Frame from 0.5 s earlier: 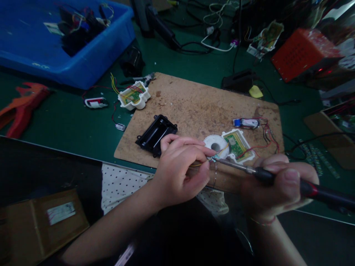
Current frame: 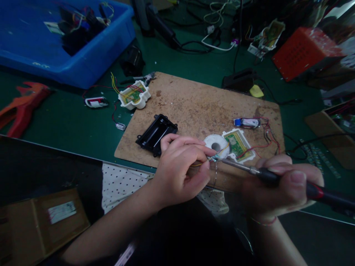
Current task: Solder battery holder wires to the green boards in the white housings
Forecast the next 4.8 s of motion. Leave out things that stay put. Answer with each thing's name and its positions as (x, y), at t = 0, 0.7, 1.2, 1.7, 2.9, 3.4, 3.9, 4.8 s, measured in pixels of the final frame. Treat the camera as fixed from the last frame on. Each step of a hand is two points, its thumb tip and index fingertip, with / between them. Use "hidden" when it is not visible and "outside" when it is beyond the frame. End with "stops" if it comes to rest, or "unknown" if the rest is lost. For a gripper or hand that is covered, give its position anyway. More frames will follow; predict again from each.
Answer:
black and red soldering iron: (291, 184) (266, 171) (267, 171) (265, 174) (269, 172) (274, 169) (298, 180) (292, 188)
left hand: (206, 162)/(207, 165) (206, 162)/(208, 167) (165, 168)/(180, 168) (173, 174)/(185, 177) (208, 158)/(206, 163) (207, 161)/(209, 164) (206, 161)/(209, 165) (205, 162)/(207, 167)
right hand: (293, 172)/(274, 178) (223, 153)/(245, 136) (221, 153)/(243, 135) (220, 153)/(244, 134) (221, 154)/(244, 135) (224, 154)/(249, 134) (313, 168)/(277, 164) (289, 173)/(260, 177)

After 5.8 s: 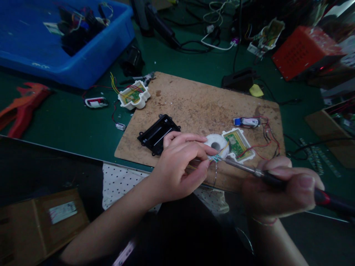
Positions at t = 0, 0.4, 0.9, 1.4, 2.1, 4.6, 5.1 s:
black and red soldering iron: (294, 189) (294, 190) outside (290, 59) (298, 57) stops
black plastic battery holder: (158, 134) (158, 134) (158, 134) (158, 134) (172, 118) hidden hidden
white housing with green board and blue battery: (239, 145) (239, 145) (239, 145) (239, 145) (248, 143) hidden hidden
left hand: (205, 161)/(205, 165) (205, 161)/(205, 166) (203, 159)/(208, 165) (204, 160)/(209, 165) (193, 146)/(191, 151) unknown
right hand: (304, 176)/(271, 180) (303, 176)/(271, 180) outside (261, 58)/(258, 79) (288, 136)/(279, 138) (297, 173)/(294, 164) (291, 144)/(289, 137)

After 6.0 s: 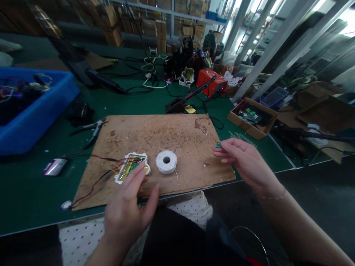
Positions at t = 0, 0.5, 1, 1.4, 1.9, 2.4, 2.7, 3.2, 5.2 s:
black and red soldering iron: (197, 92) (197, 92) (197, 92) (197, 92) (197, 92) (197, 92) (197, 92) (197, 92) (225, 94)
white housing with green board and yellow wires: (133, 167) (142, 164) (145, 164) (148, 163) (155, 171) (149, 169) (147, 171) (147, 170) (141, 165)
small green circuit board: (219, 145) (170, 166) (161, 168) stops
left hand: (157, 184)/(147, 168) (169, 172)/(147, 152) (139, 193)/(118, 182) (140, 181)/(116, 170) (142, 194)/(136, 181) (139, 185)/(140, 174) (129, 183)/(120, 187) (137, 186)/(132, 183) (153, 174)/(155, 174)
right hand: (222, 142)/(220, 147) (170, 167)/(171, 167) (162, 165)/(166, 167) (166, 160)/(171, 155) (193, 152)/(201, 149) (195, 153)/(202, 150) (194, 153)/(201, 150) (195, 153)/(202, 151) (201, 96)/(202, 103)

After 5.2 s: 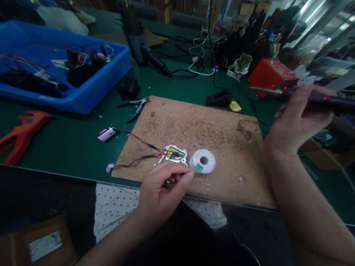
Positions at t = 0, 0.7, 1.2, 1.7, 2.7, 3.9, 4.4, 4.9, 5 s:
black and red soldering iron: (308, 96) (272, 160) (263, 168) (257, 165) (249, 168) (248, 168) (250, 169) (259, 167) (255, 178)
left hand: (189, 172)/(192, 174) (194, 177)/(195, 181) (195, 177)/(196, 183) (194, 177)/(194, 183) (194, 178)/(193, 181) stops
right hand: (269, 93)/(260, 102) (271, 144)/(261, 154) (261, 151)/(254, 165) (252, 152)/(251, 167) (244, 155)/(245, 168) (242, 156)/(245, 168) (248, 157)/(249, 168) (269, 161)/(258, 150) (244, 160)/(246, 149)

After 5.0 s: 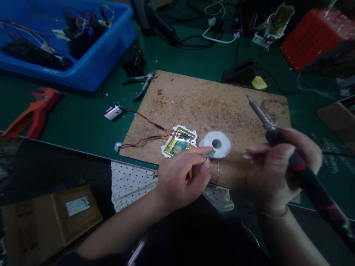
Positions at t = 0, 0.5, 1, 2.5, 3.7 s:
black and red soldering iron: (300, 167) (254, 147) (251, 147) (249, 152) (252, 157)
left hand: (206, 163)/(207, 165) (208, 163)/(214, 162) (194, 168)/(196, 165) (157, 141)/(161, 144) (196, 160)/(197, 159)
right hand: (275, 145)/(279, 131) (215, 153)/(246, 114) (213, 154)/(244, 114) (214, 154)/(239, 117) (215, 154)/(240, 119)

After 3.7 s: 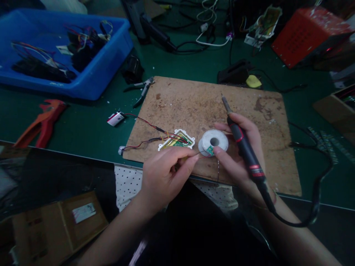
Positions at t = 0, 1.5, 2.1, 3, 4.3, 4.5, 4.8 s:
black and red soldering iron: (247, 151) hidden (286, 148) (279, 149) (278, 149) (282, 149) (285, 148)
left hand: (195, 158)/(196, 157) (205, 159)/(204, 161) stops

